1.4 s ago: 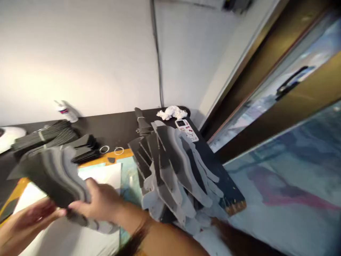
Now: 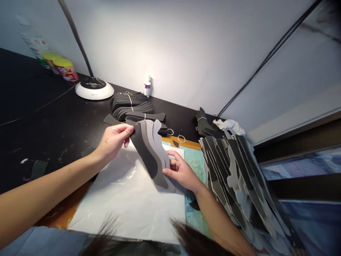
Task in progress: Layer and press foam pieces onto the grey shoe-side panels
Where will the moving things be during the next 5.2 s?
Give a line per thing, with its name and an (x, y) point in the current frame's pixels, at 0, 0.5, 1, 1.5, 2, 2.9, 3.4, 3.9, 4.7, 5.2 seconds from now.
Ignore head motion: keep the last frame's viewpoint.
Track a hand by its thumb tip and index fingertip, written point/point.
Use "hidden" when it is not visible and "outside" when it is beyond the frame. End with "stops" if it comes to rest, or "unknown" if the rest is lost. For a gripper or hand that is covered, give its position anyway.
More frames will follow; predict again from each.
grey shoe-side panel with black foam layer: (151, 152) (157, 151) (157, 151) (159, 151) (160, 151) (164, 161) (162, 180) (169, 174) (166, 171) (165, 166)
left hand: (139, 129)/(134, 137) (141, 130)/(140, 128) (139, 136)/(137, 137) (143, 135)/(141, 136) (143, 135)/(140, 137) (147, 149)/(144, 151) (144, 187)/(140, 193) (140, 179)/(147, 184) (142, 170)/(151, 175) (144, 157)/(145, 158)
right hand: (163, 170)/(163, 155) (176, 166)/(169, 156) (179, 161)/(172, 151) (179, 160)/(173, 150) (179, 160)/(173, 150) (176, 158)/(171, 151) (171, 173)/(168, 174) (194, 158)/(187, 168) (178, 160)/(180, 162) (185, 152)/(179, 158)

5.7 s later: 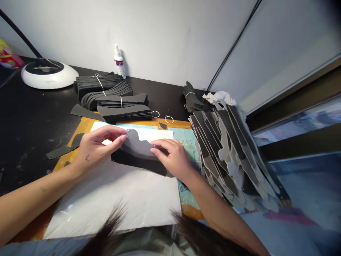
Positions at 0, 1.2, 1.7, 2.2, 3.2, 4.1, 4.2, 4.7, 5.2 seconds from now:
grey shoe-side panel with black foam layer: (140, 153) (141, 134) (132, 129) (123, 147) (118, 141) stops
left hand: (126, 137)/(125, 134) (112, 121)/(102, 120) (95, 115)/(92, 116) unknown
right hand: (151, 149)/(148, 146) (178, 134)/(190, 116) (164, 146)/(169, 150) (143, 170)/(140, 171) (145, 174)/(142, 150) (141, 185)/(137, 158) (142, 183)/(136, 162) (142, 184)/(137, 166) (140, 185)/(141, 167)

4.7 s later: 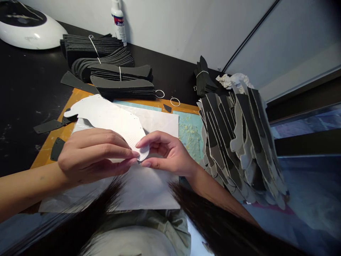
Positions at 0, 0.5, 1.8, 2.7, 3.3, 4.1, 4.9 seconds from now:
grey shoe-side panel with black foam layer: (112, 119) (110, 119) (110, 118) (107, 113) (105, 112) (99, 109) (94, 106)
left hand: (133, 157)/(138, 162) (139, 156)/(135, 157) (138, 158)/(135, 160) (137, 136)/(131, 141) (140, 142)/(139, 144) (138, 143)/(139, 147) (139, 141)/(141, 142)
right hand: (140, 170)/(136, 149) (138, 171)/(140, 151) (132, 172)/(137, 155) (135, 156)/(138, 132) (139, 143)/(147, 145) (137, 151)/(140, 143) (142, 139)/(144, 143)

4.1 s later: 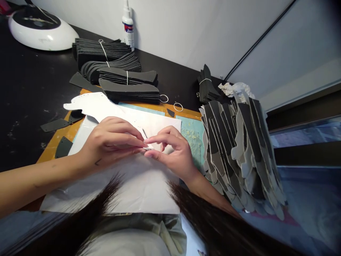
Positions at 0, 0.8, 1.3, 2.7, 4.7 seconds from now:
grey shoe-side panel with black foam layer: (108, 112) (103, 109) (140, 126) (156, 121) (164, 120)
left hand: (142, 146)/(142, 150) (143, 144)/(145, 145) (142, 143)/(146, 124) (140, 140)/(141, 106) (136, 141)/(105, 80)
right hand: (141, 154)/(144, 147) (146, 143)/(148, 146) (178, 125)/(181, 130) (179, 118)/(180, 131) (156, 138)/(153, 142)

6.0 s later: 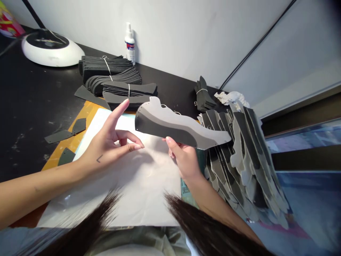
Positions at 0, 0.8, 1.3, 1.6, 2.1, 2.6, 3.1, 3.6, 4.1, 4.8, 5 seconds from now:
grey shoe-side panel with black foam layer: (173, 128) (165, 130) (173, 131) (170, 139) (166, 139) (166, 139) (166, 140) (165, 140) (166, 137) stops
right hand: (164, 137)/(162, 143) (156, 144)/(152, 145) (157, 146)/(156, 145) (151, 148)/(149, 147) (145, 153)/(147, 158) (145, 154)/(144, 159) (144, 154)/(144, 161) (144, 155)/(143, 161) (143, 155)/(145, 163) (143, 153)/(143, 161) (145, 152)/(144, 159)

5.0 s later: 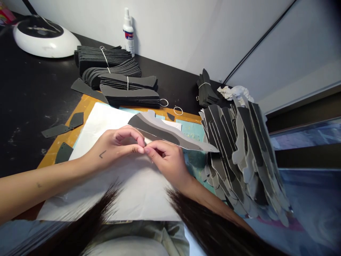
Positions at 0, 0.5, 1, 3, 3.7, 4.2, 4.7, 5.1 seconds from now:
grey shoe-side panel with black foam layer: (166, 132) (169, 129) (156, 126) hidden hidden hidden hidden hidden
grey shoe-side panel with white strip: hidden hidden hidden hidden (130, 108) (141, 107) (141, 116) (134, 122)
left hand: (146, 147)/(140, 148) (142, 139)/(134, 143) unknown
right hand: (144, 148)/(143, 155) (149, 144)/(156, 123) (157, 141)/(154, 132) (291, 175)/(293, 148) (152, 105)/(164, 117) (166, 108)/(174, 117) (177, 106)/(180, 106) (157, 92)/(153, 90)

